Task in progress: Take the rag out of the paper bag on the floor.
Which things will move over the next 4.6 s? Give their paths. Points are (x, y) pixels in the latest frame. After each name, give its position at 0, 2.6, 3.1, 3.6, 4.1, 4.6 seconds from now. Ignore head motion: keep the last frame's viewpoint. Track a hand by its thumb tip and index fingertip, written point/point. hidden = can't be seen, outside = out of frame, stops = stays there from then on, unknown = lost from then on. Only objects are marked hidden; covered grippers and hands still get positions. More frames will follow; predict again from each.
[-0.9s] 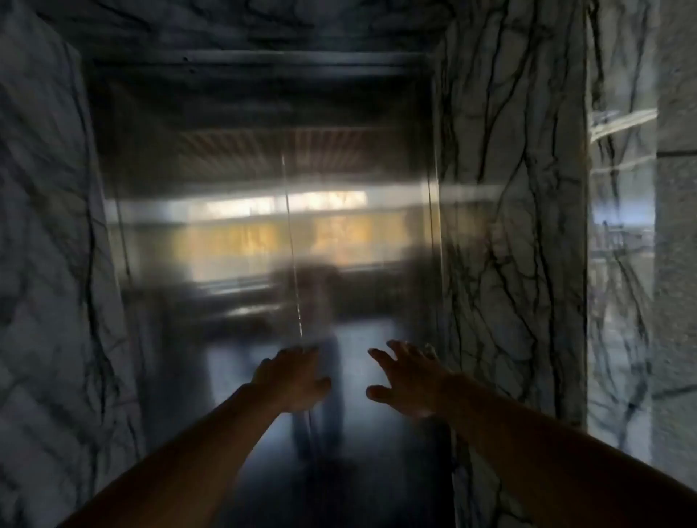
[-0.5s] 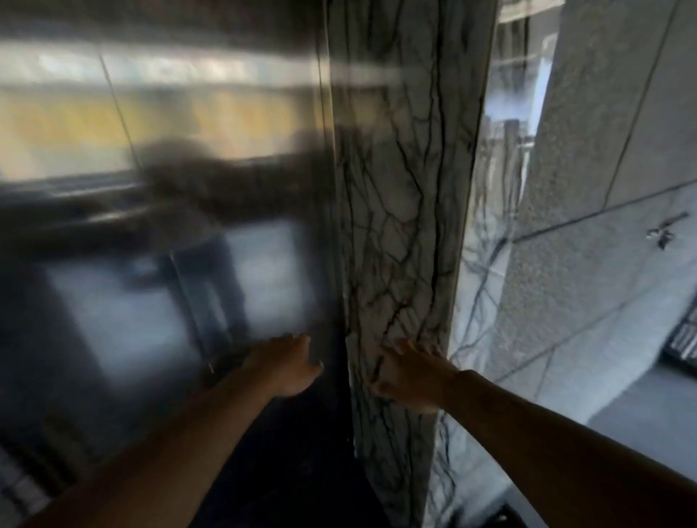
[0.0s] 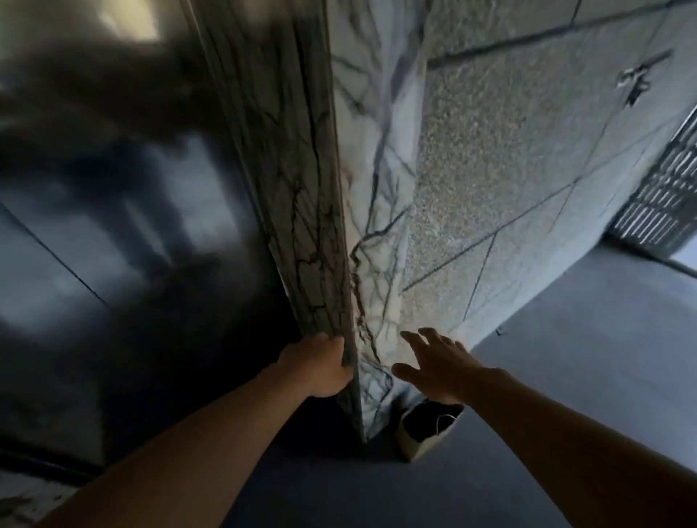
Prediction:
crumpled off-white rag: hidden hidden (425, 419) (437, 380) (451, 304) (450, 252)

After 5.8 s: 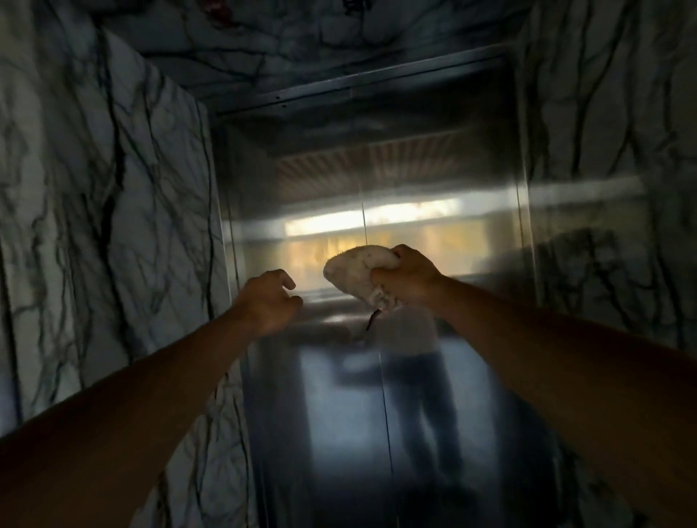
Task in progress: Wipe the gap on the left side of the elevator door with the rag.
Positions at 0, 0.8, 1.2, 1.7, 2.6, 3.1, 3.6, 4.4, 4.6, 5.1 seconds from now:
crumpled off-white rag: (360, 273) (302, 205) (275, 178) (238, 135) (209, 111) (213, 132) (220, 173) (230, 235) (231, 246) (238, 274)
left hand: (298, 300)/(294, 287) (265, 220)/(259, 215) (238, 193)/(233, 186) (219, 170)/(213, 151) (219, 150)/(213, 131) (219, 167)/(212, 149) (224, 203)/(218, 182) (232, 266)/(226, 243) (230, 266)/(226, 259) (236, 291)/(237, 277)
right hand: (371, 272)/(371, 269) (304, 203)/(312, 197) (276, 173)/(284, 169) (238, 136)/(253, 125) (214, 117)/(218, 109) (215, 141)/(218, 133) (224, 182)/(222, 175) (234, 240)/(234, 234) (235, 254)/(233, 253) (240, 287)/(239, 279)

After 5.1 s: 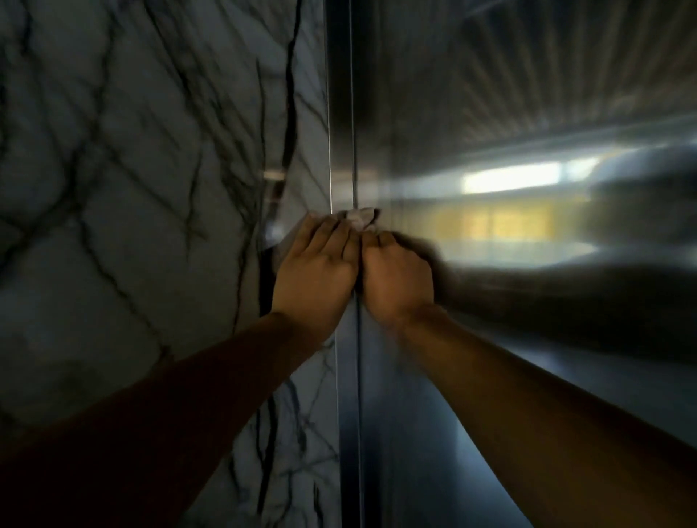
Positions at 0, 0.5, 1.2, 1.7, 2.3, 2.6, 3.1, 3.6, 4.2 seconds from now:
crumpled off-white rag: (362, 220) (357, 288) (354, 412) (356, 480) outside outside outside outside outside
left hand: (348, 259)/(356, 224) (351, 336)/(347, 288) (341, 459)/(330, 410) outside/(330, 502) outside outside outside outside outside
right hand: (362, 251)/(365, 231) (363, 313)/(372, 292) (369, 431)/(368, 388) (369, 499)/(371, 458) outside outside outside outside outside

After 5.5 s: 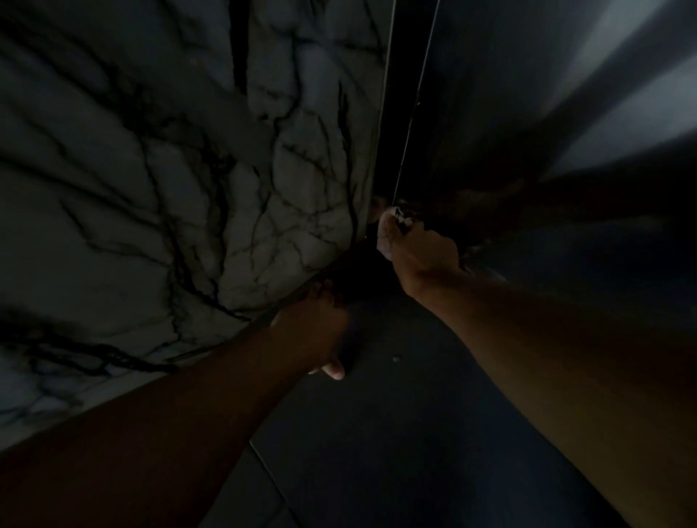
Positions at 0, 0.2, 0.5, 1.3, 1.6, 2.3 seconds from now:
crumpled off-white rag: (389, 230) (391, 230) (394, 232) (450, 291) (479, 313) (563, 390)
left hand: (340, 376)/(333, 311) (336, 374)/(345, 306) (339, 367)/(352, 311) (351, 350)/(338, 325) (365, 317)/(363, 314) (480, 374)/(478, 371)
right hand: (399, 244)/(391, 209) (405, 244)/(396, 211) (404, 245)/(398, 225) (466, 294)/(458, 283) (488, 319)/(480, 302) (565, 393)/(563, 353)

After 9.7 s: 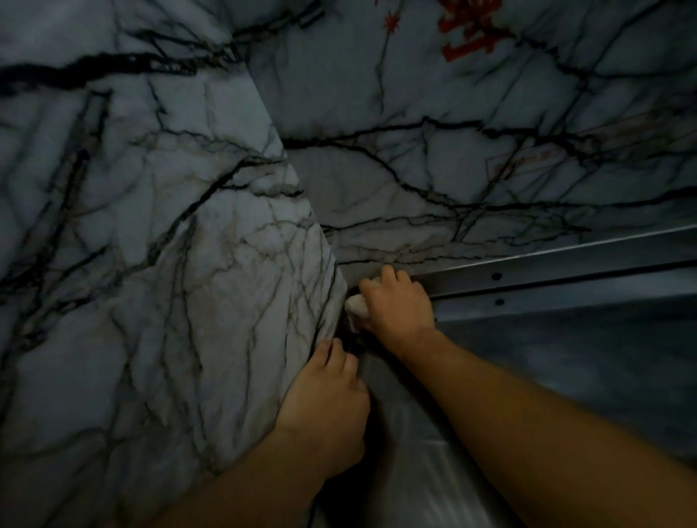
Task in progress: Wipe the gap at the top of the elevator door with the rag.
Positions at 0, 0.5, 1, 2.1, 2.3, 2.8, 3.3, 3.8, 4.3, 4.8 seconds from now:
crumpled off-white rag: (356, 309) (359, 296) (432, 288) (688, 248) outside outside outside outside outside outside
left hand: (362, 413)/(354, 364) (362, 408)/(355, 364) (368, 409)/(352, 371) (680, 334)/(636, 322) outside outside outside outside outside outside
right hand: (362, 311)/(369, 292) (376, 293)/(376, 283) (455, 282)/(451, 269) outside outside outside outside outside outside outside

